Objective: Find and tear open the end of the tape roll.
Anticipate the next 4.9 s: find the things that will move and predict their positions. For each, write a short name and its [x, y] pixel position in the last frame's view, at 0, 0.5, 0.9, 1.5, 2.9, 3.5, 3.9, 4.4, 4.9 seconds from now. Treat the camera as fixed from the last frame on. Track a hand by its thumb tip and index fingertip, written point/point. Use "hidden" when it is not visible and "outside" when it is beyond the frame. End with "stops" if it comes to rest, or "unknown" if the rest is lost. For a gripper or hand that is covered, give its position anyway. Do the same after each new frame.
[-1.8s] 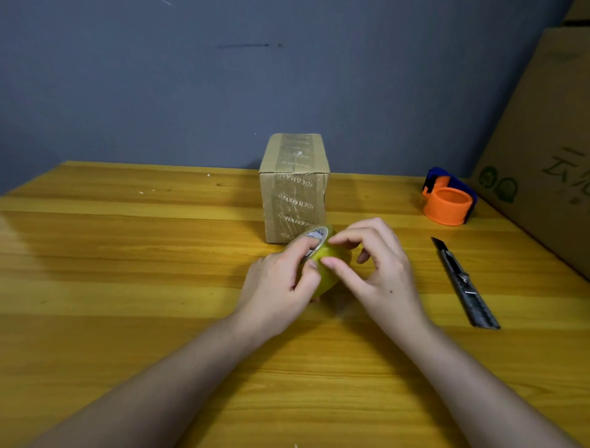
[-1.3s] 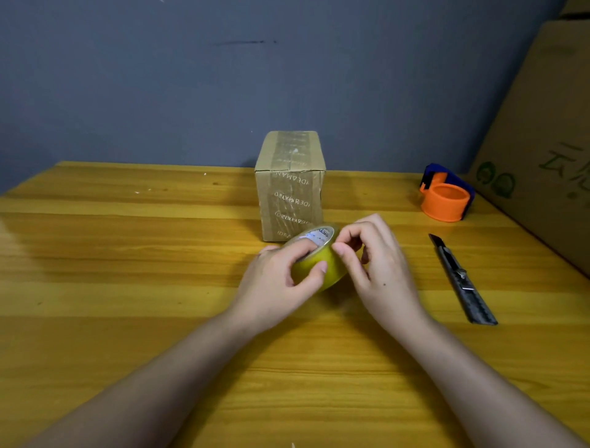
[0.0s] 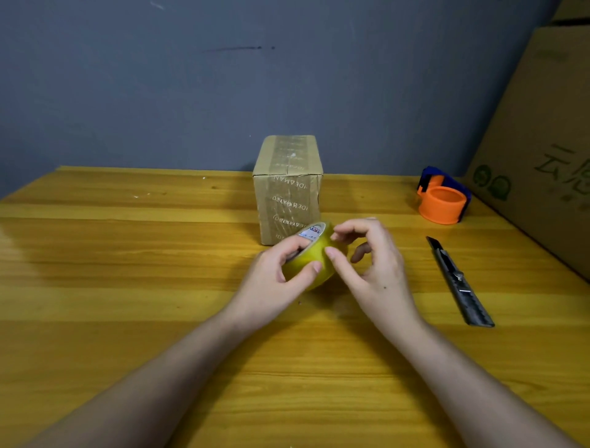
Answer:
yellowish clear tape roll: [314, 256] [311, 257] [294, 248] [296, 252] [324, 259] [313, 251] [319, 275] [319, 270] [320, 265]
left hand: [324, 262]/[325, 258] [330, 263]/[317, 264] [322, 254]/[296, 258] [330, 266]/[306, 263] [347, 270]/[336, 261] [333, 246]/[319, 242] [336, 243]/[340, 269] [329, 249]/[335, 260] [340, 247]/[335, 251]
right hand: [330, 245]/[334, 226] [339, 248]/[348, 253] [328, 252]/[326, 249] [330, 251]/[330, 225] [344, 233]/[356, 235] [335, 227]/[350, 228] [342, 182]/[357, 188] [360, 175]/[373, 176] [342, 179]/[357, 185]

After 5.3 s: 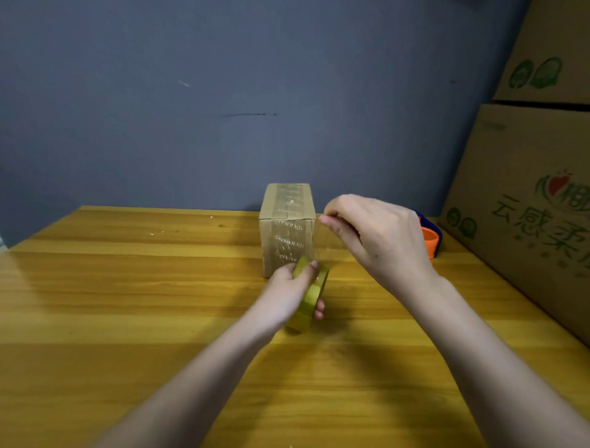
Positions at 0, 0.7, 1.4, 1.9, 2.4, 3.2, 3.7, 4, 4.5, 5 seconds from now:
yellowish clear tape roll: [305, 296] [315, 306] stops
left hand: [319, 259]/[321, 272] [320, 222]/[318, 216] [325, 207]/[316, 220] [323, 203]/[320, 225] [322, 207]/[322, 226] [324, 208]/[325, 227] [328, 204]/[317, 226] [309, 198]/[311, 200] [325, 225]/[329, 222] [324, 219]/[336, 223]
right hand: [324, 209]/[333, 216] [318, 207]/[328, 203] [334, 226]/[345, 211] [341, 221]/[349, 217] [351, 220]/[356, 218] [340, 221]/[337, 218] [342, 225]/[339, 224] [340, 223]/[337, 221] stops

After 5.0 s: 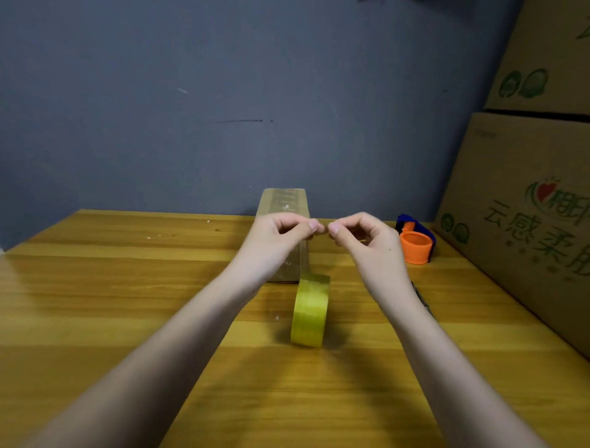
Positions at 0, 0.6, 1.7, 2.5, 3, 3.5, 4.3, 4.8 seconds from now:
yellowish clear tape roll: [310, 310] [309, 309] [309, 288] [308, 275] [314, 274] [311, 268] [333, 296] [341, 296]
left hand: [317, 223]/[327, 227] [317, 219]/[306, 235] [323, 261]/[324, 280] [323, 270]/[323, 279] [324, 264]/[324, 285] [337, 264]/[341, 269] [358, 294]/[343, 314] [368, 307]/[341, 308]
right hand: [331, 224]/[327, 226] [328, 223]/[326, 227] [345, 216]/[344, 219] [330, 237]/[326, 239] [341, 241]/[336, 238] [319, 228]/[309, 235] [328, 232]/[302, 267] [341, 237]/[312, 257]

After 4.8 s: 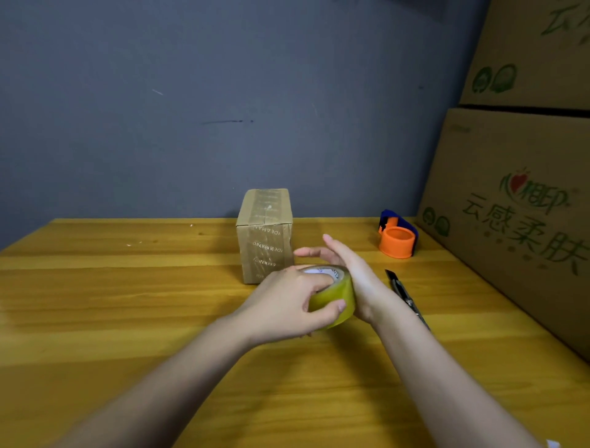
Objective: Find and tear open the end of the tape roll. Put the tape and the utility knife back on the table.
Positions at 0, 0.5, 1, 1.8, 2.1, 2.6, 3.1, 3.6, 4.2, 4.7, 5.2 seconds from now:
yellowish clear tape roll: [324, 295] [338, 242] [346, 234] [351, 239] stops
black and silver utility knife: [410, 305] [410, 305] [410, 305] [410, 305] [410, 305] [409, 309] [380, 284] [323, 257] [323, 263] [316, 270] [308, 268]
left hand: [350, 305]/[323, 308] [366, 249]/[355, 232] [361, 248]/[358, 236] [369, 250]/[361, 236] [370, 247]/[372, 244] [406, 296]/[403, 292] [377, 272]/[373, 265] [326, 285]/[328, 282] [318, 274]/[319, 294] [316, 285]/[329, 281] [319, 296]/[332, 282]
right hand: [322, 236]/[295, 257] [368, 225]/[358, 226] [367, 227]/[369, 231] [379, 236]/[374, 238] [387, 232]/[386, 239] [398, 292]/[417, 296] [372, 281]/[375, 283] [317, 261]/[322, 257] [320, 260]/[311, 270] [306, 274]/[303, 271] [303, 283]/[299, 265]

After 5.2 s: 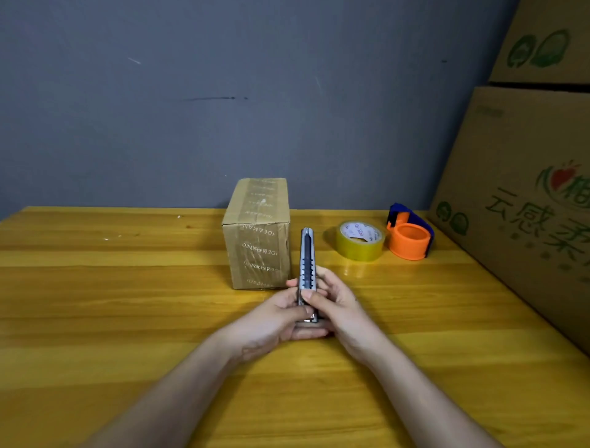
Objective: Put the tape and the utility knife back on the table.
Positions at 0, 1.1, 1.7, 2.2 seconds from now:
black and silver utility knife: [308, 276] [325, 249] [324, 253] [319, 245]
left hand: [319, 309]/[335, 294] [334, 271]/[325, 254] [318, 259]/[320, 262] [314, 262]/[312, 255]
right hand: [302, 293]/[297, 270] [325, 260]/[332, 250] [332, 253]/[327, 260] [327, 247]/[318, 259]

